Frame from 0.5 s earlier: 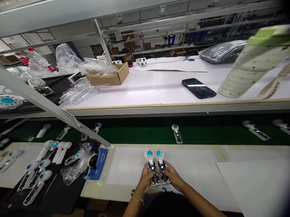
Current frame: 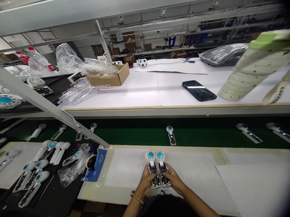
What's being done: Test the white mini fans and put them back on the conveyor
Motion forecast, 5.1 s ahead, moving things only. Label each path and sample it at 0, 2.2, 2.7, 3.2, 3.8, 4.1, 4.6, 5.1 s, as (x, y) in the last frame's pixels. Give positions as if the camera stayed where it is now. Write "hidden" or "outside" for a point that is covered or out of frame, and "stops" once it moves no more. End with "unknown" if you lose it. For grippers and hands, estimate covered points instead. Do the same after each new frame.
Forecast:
white mini fan with blue center: (153, 169) (102, 139) stops
white mini fan with blue center: (163, 168) hidden (140, 146) stops
white mini fan with blue center: (171, 135) hidden hidden (151, 173) (152, 175) (153, 177) stops

